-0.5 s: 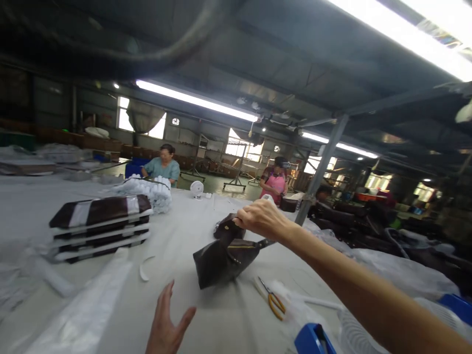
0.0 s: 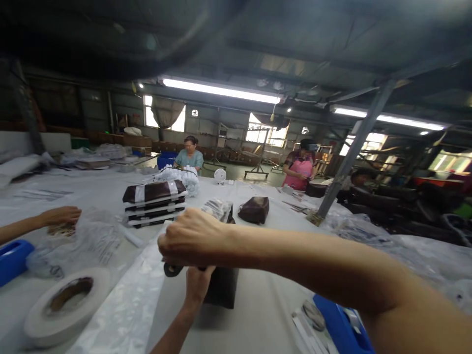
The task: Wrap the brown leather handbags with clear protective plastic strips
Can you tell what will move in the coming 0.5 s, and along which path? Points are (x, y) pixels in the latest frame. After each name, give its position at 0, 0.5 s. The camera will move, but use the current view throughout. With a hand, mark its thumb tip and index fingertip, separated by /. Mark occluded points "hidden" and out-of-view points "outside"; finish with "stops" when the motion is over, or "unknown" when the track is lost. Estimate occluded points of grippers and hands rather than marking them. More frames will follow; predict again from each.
brown leather handbag with studded strap and gold zipper: (221, 273) (200, 308)
left hand: (217, 260)/(212, 258) (172, 289)/(170, 284)
right hand: (167, 245)/(175, 244) (236, 229)/(234, 227)

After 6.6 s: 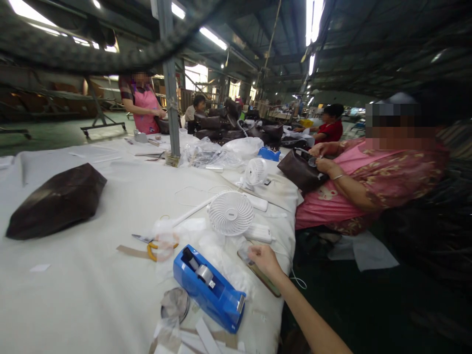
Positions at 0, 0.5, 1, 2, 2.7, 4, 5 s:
small clear plastic strip: (246, 253) (240, 273) hidden hidden hidden hidden hidden
right hand: (250, 253)/(246, 247) (241, 266)/(239, 268) unknown

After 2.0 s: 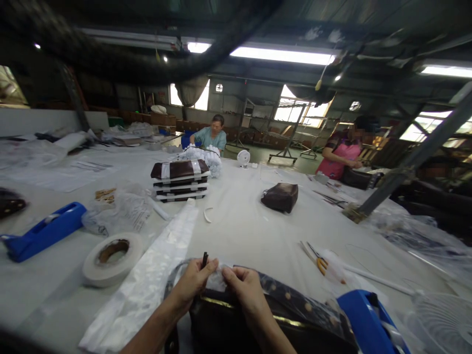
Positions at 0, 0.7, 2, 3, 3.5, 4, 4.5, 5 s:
brown leather handbag with studded strap and gold zipper: (262, 321) (263, 318) (257, 307) stops
small clear plastic strip: (220, 274) (227, 267) (223, 264) (216, 254) (215, 245) (211, 255) (218, 245) (222, 244)
left hand: (219, 259)/(213, 272) (206, 253)/(213, 267) (217, 269)/(219, 277) (210, 259)/(203, 253) (206, 258)/(204, 266) unknown
right hand: (222, 265)/(223, 282) (236, 256)/(233, 273) (230, 255)/(226, 266) (220, 251)/(214, 264) (214, 247)/(212, 260) (218, 246)/(215, 266) (219, 251)/(218, 264) (220, 252)/(217, 260)

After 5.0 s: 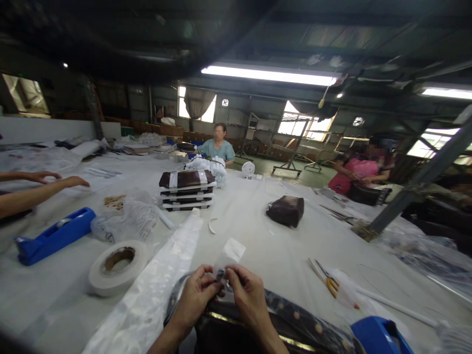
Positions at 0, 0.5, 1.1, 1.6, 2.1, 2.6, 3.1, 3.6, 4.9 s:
small clear plastic strip: (229, 258) (234, 257) (232, 256) (226, 257) (231, 262) (239, 260) (227, 263) (225, 264) (214, 279)
left hand: (224, 281)/(218, 275) (219, 273)/(222, 273) (220, 273)/(218, 261) (219, 274)/(219, 275) (221, 275)/(220, 277) (222, 277)/(224, 277) (219, 276)/(216, 265) (215, 286)/(214, 283) (210, 289)/(208, 297)
right hand: (228, 266)/(225, 275) (234, 258)/(234, 273) (231, 260)/(229, 273) (227, 260)/(223, 271) (231, 259)/(233, 279) (231, 265)/(230, 278) (227, 262)/(223, 278) (222, 268)/(219, 276) (212, 286)/(211, 285)

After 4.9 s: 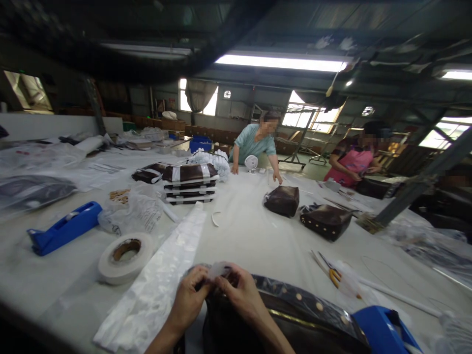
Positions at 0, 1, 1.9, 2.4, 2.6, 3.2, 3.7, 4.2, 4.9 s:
left hand: (214, 279)/(212, 287) (209, 289)/(207, 288) (203, 301)/(218, 288) (211, 301)/(219, 283) (212, 278)/(213, 279) (215, 279)/(211, 285) (214, 278)/(215, 281) (212, 281)/(218, 283) (216, 275)/(217, 279)
right hand: (216, 277)/(215, 276) (215, 282)/(212, 286) (213, 276)/(210, 284) (216, 269)/(214, 275) (217, 269)/(215, 274) (240, 255)/(238, 259) (220, 273)/(221, 262) (218, 273)/(219, 273) (220, 279)/(218, 271)

